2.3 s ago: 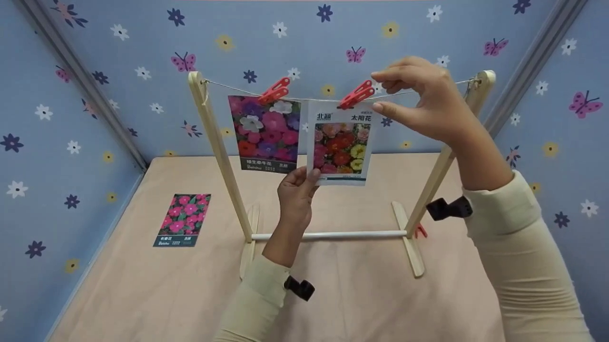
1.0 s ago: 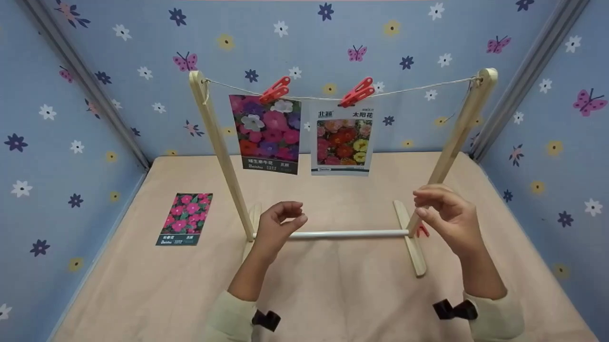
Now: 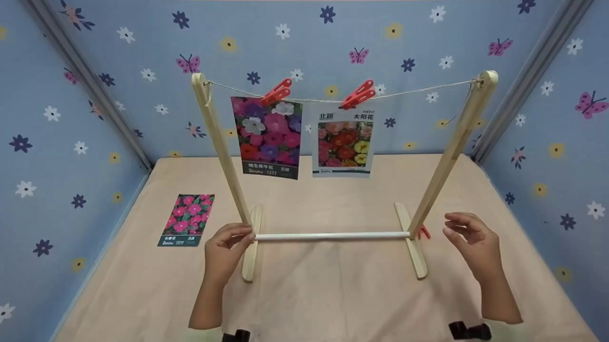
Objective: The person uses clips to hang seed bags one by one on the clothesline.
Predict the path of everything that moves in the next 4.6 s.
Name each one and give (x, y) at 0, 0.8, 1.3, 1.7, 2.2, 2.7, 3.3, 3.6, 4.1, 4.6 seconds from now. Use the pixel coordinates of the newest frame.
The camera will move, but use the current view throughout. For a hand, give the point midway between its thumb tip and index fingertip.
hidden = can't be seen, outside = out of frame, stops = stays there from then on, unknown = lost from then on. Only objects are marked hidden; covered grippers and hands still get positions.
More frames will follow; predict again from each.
left hand: (247, 228) (219, 232) (198, 235) (185, 236) (166, 238) (175, 231) (184, 231) (192, 233) (202, 237) (205, 242)
right hand: (439, 219) (449, 224) (444, 226) (439, 226) (431, 228) (431, 229) (429, 231) stops

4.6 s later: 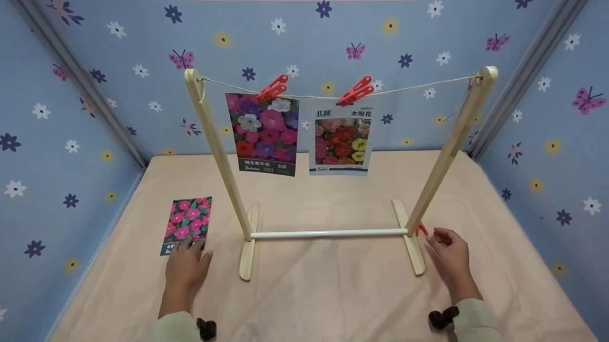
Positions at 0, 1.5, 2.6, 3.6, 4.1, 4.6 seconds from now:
dark seed packet with pink flowers: (187, 224) (198, 234) (198, 233) (191, 232) stops
red plastic clothespin: (422, 229) (423, 229) (421, 230) (428, 222) (431, 226) (435, 225)
left hand: (201, 241) (179, 246) (177, 245) (171, 247) stops

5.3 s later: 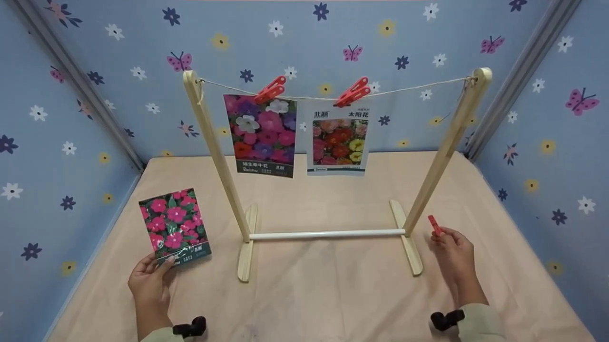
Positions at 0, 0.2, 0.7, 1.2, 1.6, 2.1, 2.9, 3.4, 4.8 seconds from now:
dark seed packet with pink flowers: (175, 228) (175, 229) (176, 223) (187, 220) (213, 223) (245, 225) (293, 223) (314, 216) (380, 174)
red plastic clothespin: (435, 225) (434, 226) (453, 216) (455, 214) (451, 216) (442, 215) (439, 212) (443, 205) (463, 151)
left hand: (163, 247) (163, 247) (168, 241) (181, 238) (203, 239) (229, 238) (269, 234) (287, 228) (342, 194)
right hand: (433, 226) (432, 224) (449, 215) (455, 214) (452, 215) (442, 215) (439, 207) (441, 202) (467, 149)

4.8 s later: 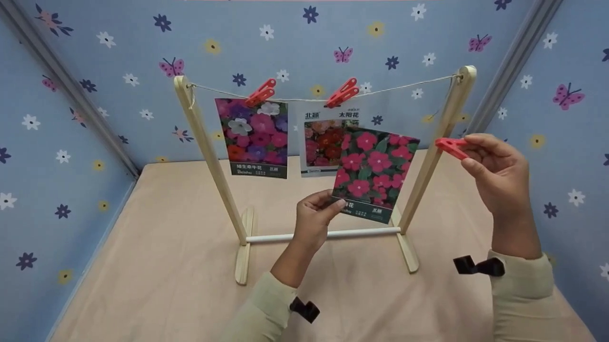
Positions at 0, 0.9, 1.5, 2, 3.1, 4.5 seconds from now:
dark seed packet with pink flowers: (373, 173) (388, 148) (397, 142) (395, 138) (399, 136) (402, 127)
red plastic clothespin: (452, 147) (443, 98) (427, 79) (423, 87) (423, 91) (423, 79)
left hand: (335, 194) (353, 172) (362, 166) (360, 162) (364, 161) (356, 181)
right hand: (456, 146) (454, 91) (439, 67) (432, 75) (426, 80) (439, 139)

